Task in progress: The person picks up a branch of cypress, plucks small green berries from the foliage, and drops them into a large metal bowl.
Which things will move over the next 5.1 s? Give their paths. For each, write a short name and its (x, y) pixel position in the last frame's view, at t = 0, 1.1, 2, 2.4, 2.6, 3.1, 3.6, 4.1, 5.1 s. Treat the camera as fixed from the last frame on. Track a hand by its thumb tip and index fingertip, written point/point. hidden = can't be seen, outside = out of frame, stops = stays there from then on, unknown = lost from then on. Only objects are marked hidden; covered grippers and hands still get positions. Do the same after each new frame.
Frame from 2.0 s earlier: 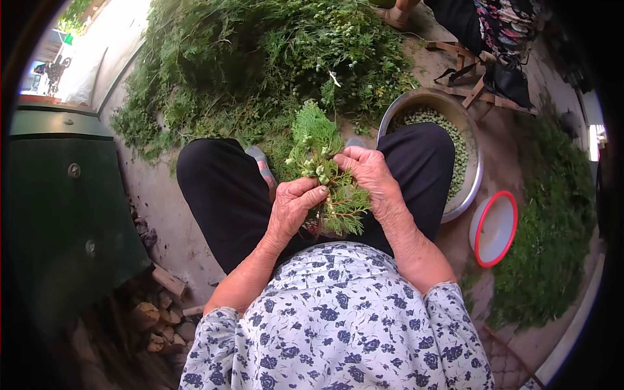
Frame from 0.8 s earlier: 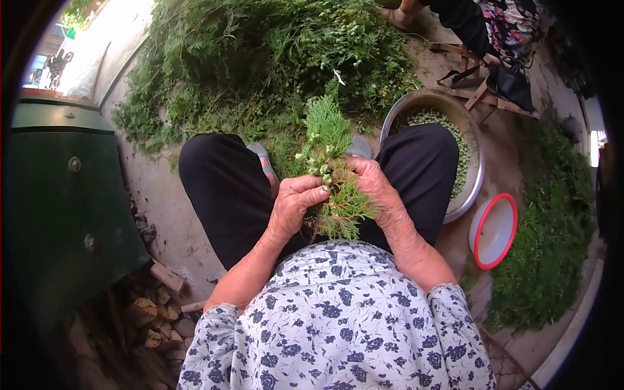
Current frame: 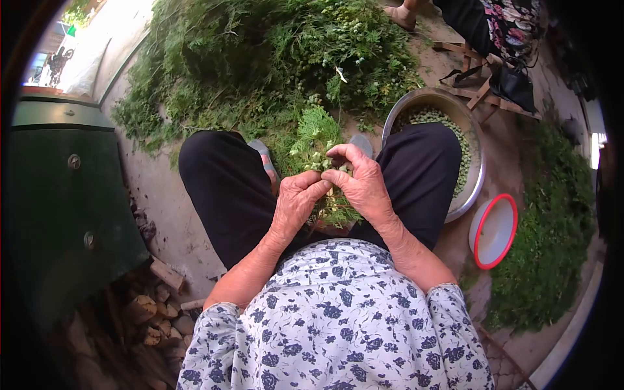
leafy cypress sprig: (323, 162) (334, 159) (334, 172) (334, 174) (334, 174) (329, 175) (329, 175) (329, 175) (338, 183)
left hand: (328, 182)/(321, 191) (331, 180)/(320, 190) (336, 193)/(327, 196) (339, 197)/(330, 199) (338, 195)/(329, 200) (335, 195)/(328, 197) (330, 193)/(322, 195) (331, 193)/(325, 192) (339, 199)/(328, 202)
right hand: (326, 171)/(331, 157) (484, 166)/(487, 159) (377, 133)/(378, 127) (337, 151)/(342, 140) (354, 131)/(355, 134) (331, 169)/(330, 160) (348, 157)/(343, 155) (387, 139)/(381, 132) (340, 153)/(347, 146)

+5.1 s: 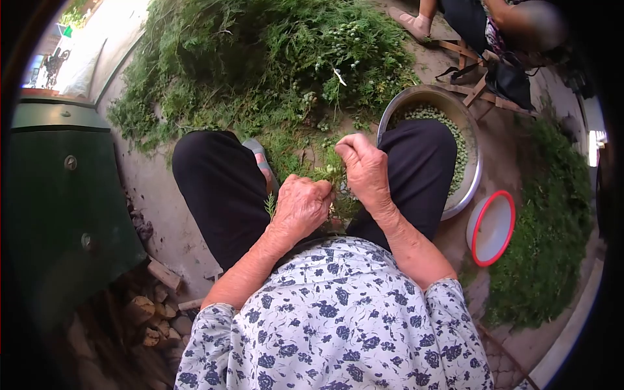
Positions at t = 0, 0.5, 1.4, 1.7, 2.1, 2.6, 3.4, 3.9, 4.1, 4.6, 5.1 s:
leafy cypress sprig: (332, 181) (328, 179) (334, 173) (345, 172) (353, 179) (336, 142) (283, 57) (202, 17) (204, 27) (181, 41) (262, 143)
left hand: (334, 197)/(322, 200) (326, 196)/(314, 200) (328, 192)/(316, 192) (334, 193)/(331, 192) (336, 191)/(333, 191) (334, 176)/(322, 173) (277, 110)/(269, 106) (190, 18)/(194, 20) (189, 26)/(199, 30) (173, 40)/(185, 38) (156, 51)/(163, 52)
right hand: (334, 150)/(340, 144) (341, 164)/(334, 154) (476, 151)/(480, 142) (406, 156)/(401, 149) (353, 159)/(352, 151) (469, 161)/(479, 147) outside (249, 39)/(246, 33) (250, 45)/(249, 45) (241, 51)/(232, 39) (295, 110)/(296, 115)

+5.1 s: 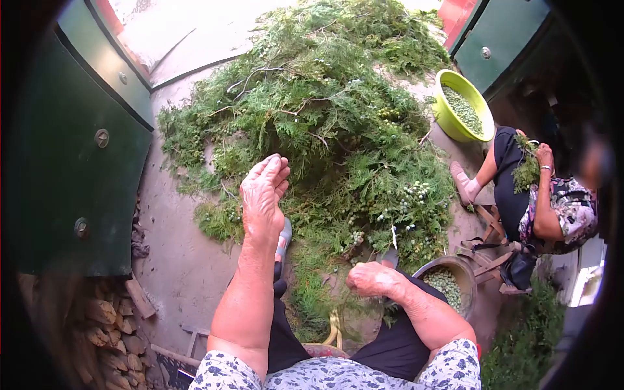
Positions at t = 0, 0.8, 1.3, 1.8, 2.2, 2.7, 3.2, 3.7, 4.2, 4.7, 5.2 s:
forked cypress branch with berry clusters: hidden hidden (377, 183) (380, 189) (384, 191) (384, 180) (364, 147) (386, 135) (336, 149) (338, 168) (365, 186)
left hand: (274, 158)/(276, 156) (260, 151)/(265, 150) (279, 152)/(283, 149) (292, 153)/(296, 150) (298, 154)/(302, 152) (307, 158)/(310, 154) (323, 174)/(319, 165) (340, 199)/(346, 202) (329, 153)/(343, 151) (338, 166)/(336, 154) (367, 196)/(369, 192)
right hand: (359, 275)/(358, 278) (422, 192)/(420, 188) (387, 182)/(387, 175) (383, 218)/(384, 212) (394, 206)/(392, 205) (395, 197)/(391, 198) (402, 194)/(388, 202) (407, 193)/(392, 198) (371, 214)/(357, 223) (326, 263)/(330, 272) (378, 199)/(386, 174)

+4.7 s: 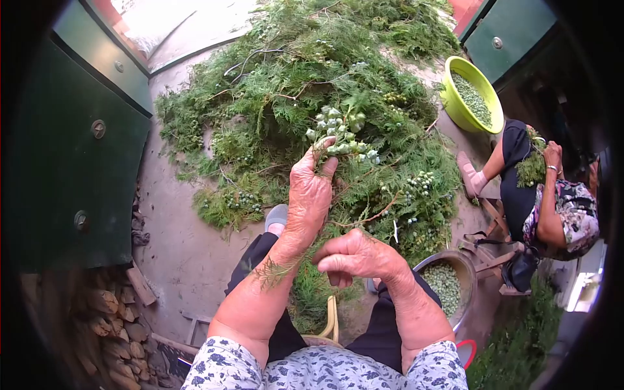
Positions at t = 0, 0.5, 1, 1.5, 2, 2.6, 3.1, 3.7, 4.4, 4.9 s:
forked cypress branch with berry clusters: (336, 161) (366, 182) (381, 191) (381, 202) (385, 212) (367, 178) (364, 175) (371, 178) (376, 184) (354, 168)
left hand: (337, 159)/(335, 146) (367, 192)/(370, 188) (388, 198)/(381, 196) (387, 208)/(383, 206) (382, 215)/(382, 206) (366, 184)/(360, 170) (367, 184)/(358, 167) (376, 191)/(366, 172) (377, 197)/(369, 181) (359, 181)/(349, 169)
right hand: (320, 265)/(324, 272) (379, 197)/(389, 171) (394, 190)/(399, 175) (433, 173)/(428, 169) (397, 181)/(399, 184) (434, 168)/(422, 168) (377, 192)/(383, 177) (390, 178)/(382, 177) (418, 174)/(403, 178) (416, 177)/(403, 180)

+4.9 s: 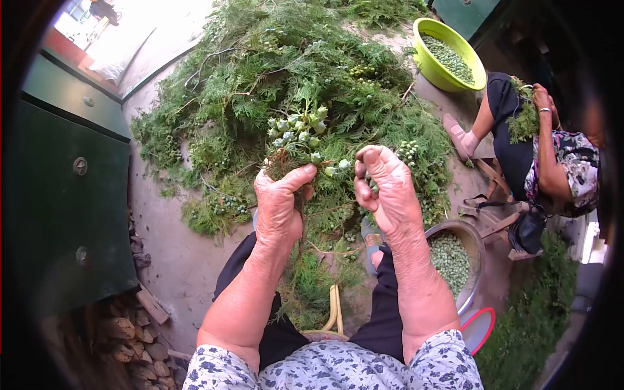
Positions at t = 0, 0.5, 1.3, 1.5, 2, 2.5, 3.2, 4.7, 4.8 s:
forked cypress branch with berry clusters: (302, 154) (322, 163) (300, 155) (297, 156) (323, 157) (337, 160) hidden (333, 164) (333, 164)
left hand: (311, 168)/(299, 156) (339, 178)/(325, 161) (315, 167)/(298, 153) (313, 168)/(299, 154) (331, 180)/(321, 156) (341, 187)/(339, 172) unknown
right hand: (374, 150)/(362, 157) (371, 150)/(360, 156) (327, 169)/(334, 167) (355, 159)/(347, 169) (356, 150)/(346, 154) (348, 157)/(349, 161) (366, 152)/(362, 150) (344, 173)/(342, 172) (350, 166)/(346, 169)

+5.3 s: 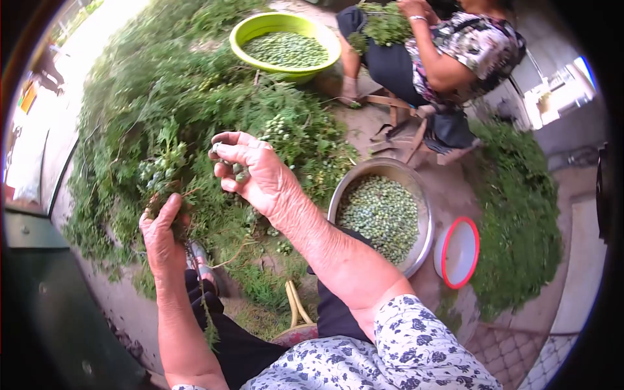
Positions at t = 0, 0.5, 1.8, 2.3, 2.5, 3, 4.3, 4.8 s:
forked cypress branch with berry clusters: (166, 190) (190, 184) (270, 307) (265, 303) (270, 299) stops
left hand: (177, 197)/(172, 191) (183, 194)/(191, 187) (277, 311)/(266, 289) (258, 311)/(253, 288) (270, 311)/(255, 282) (276, 303)/(266, 291) (269, 295)/(271, 290) (265, 299)/(264, 289)
right hand: (221, 148)/(219, 141) (400, 170)/(387, 176) (370, 261)/(364, 254) (281, 312)/(272, 306) (292, 301)/(288, 298) (294, 294)/(292, 285) (292, 290)/(284, 281) (285, 298)/(281, 282)

